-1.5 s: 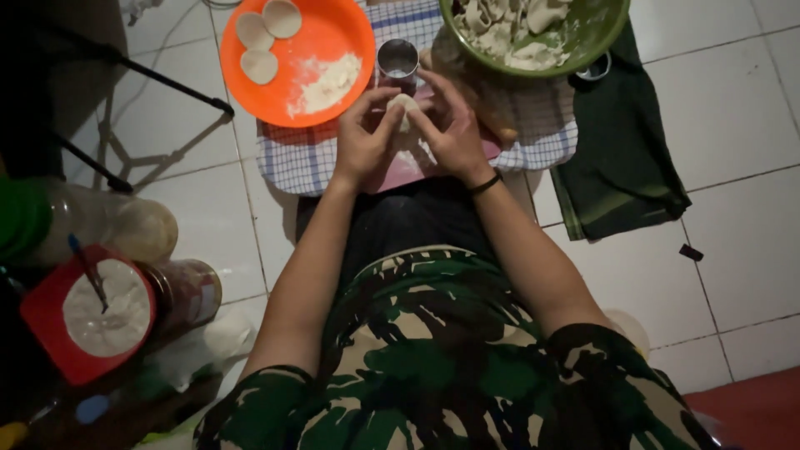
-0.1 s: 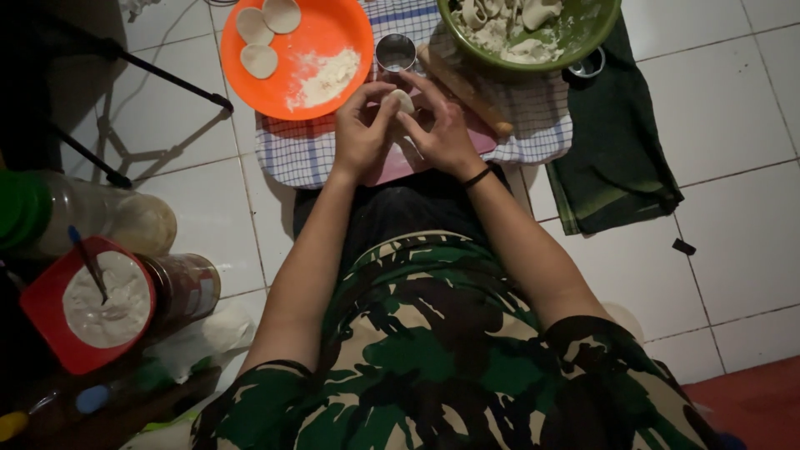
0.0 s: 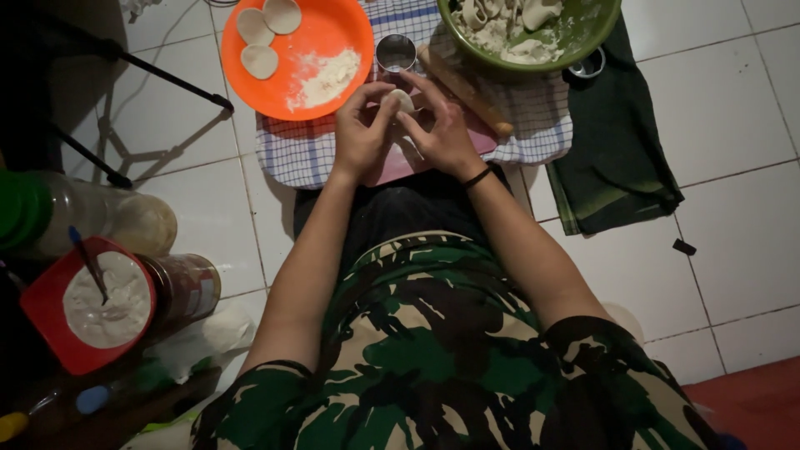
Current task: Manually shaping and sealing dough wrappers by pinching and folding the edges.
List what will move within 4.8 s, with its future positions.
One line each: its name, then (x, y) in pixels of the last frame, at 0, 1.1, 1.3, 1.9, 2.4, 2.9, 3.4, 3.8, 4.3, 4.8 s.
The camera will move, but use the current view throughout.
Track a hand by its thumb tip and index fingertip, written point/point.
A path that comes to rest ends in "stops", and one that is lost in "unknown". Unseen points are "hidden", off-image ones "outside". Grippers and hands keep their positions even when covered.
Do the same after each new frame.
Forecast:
right hand: (400, 121)/(402, 71) (402, 126)/(406, 68) (402, 129)/(403, 70) (406, 131)/(401, 73) (408, 115)/(418, 61) (402, 127)/(403, 73) stops

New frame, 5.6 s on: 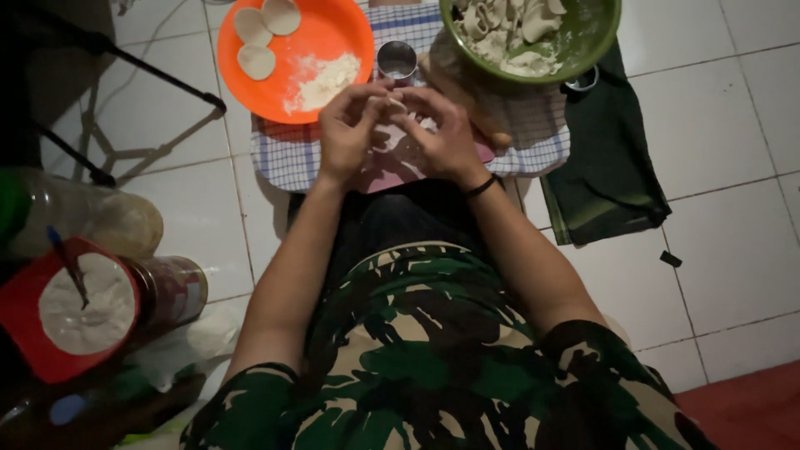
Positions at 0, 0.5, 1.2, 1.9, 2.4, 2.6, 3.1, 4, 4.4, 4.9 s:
round white dough wrapper: (391, 106) (338, 60) (305, 85) (310, 79) (316, 80) (315, 79) (315, 77) (335, 78) (399, 119) (404, 132)
left hand: (382, 102)/(385, 95) (291, 78)/(288, 72) (298, 89)/(288, 71) (310, 97)/(297, 58) (317, 84)/(313, 70) (326, 101)/(319, 80) (308, 79)/(309, 75) (318, 81)/(318, 71) (400, 119)/(395, 111) (407, 134)/(403, 123)
right hand: (397, 122)/(394, 94) (342, 60)/(344, 52) (312, 80)/(314, 77) (325, 72)/(321, 68) (317, 72)/(319, 68) (328, 70)/(321, 65) (314, 75)/(312, 52) (347, 87)/(345, 77) (408, 126)/(406, 121) (418, 133)/(411, 131)

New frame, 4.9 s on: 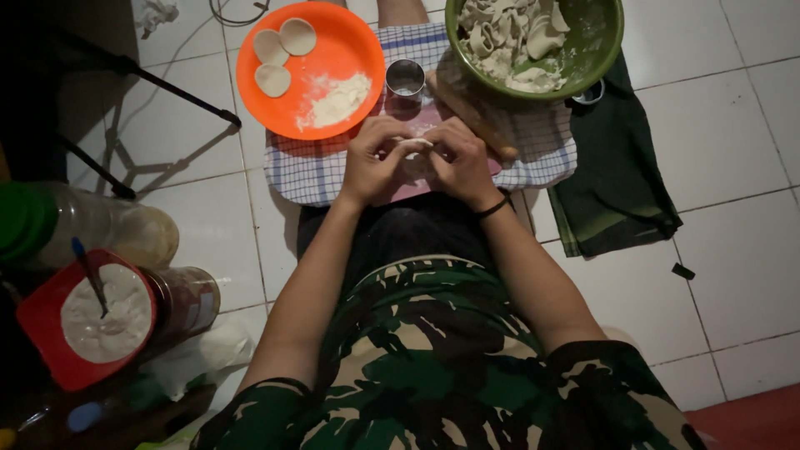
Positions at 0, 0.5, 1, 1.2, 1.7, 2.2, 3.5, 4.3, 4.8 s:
left hand: (417, 147)/(413, 136) (417, 143)/(409, 145) (415, 149)/(415, 146) (418, 153)/(415, 150) (416, 141)/(411, 139) (416, 146)/(411, 141) (417, 144)/(410, 137) (417, 145)/(408, 131) (403, 133)/(402, 132)

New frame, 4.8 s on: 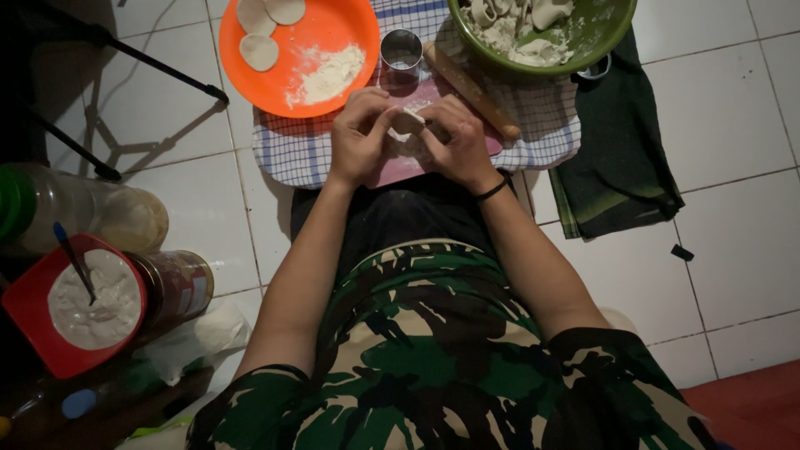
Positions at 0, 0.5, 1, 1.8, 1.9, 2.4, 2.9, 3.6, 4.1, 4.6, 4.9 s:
left hand: (399, 111)/(398, 111) (408, 121)/(406, 104) (408, 118)/(404, 115) (399, 113)/(400, 106) (400, 113)/(400, 106) (406, 117)/(405, 106) stops

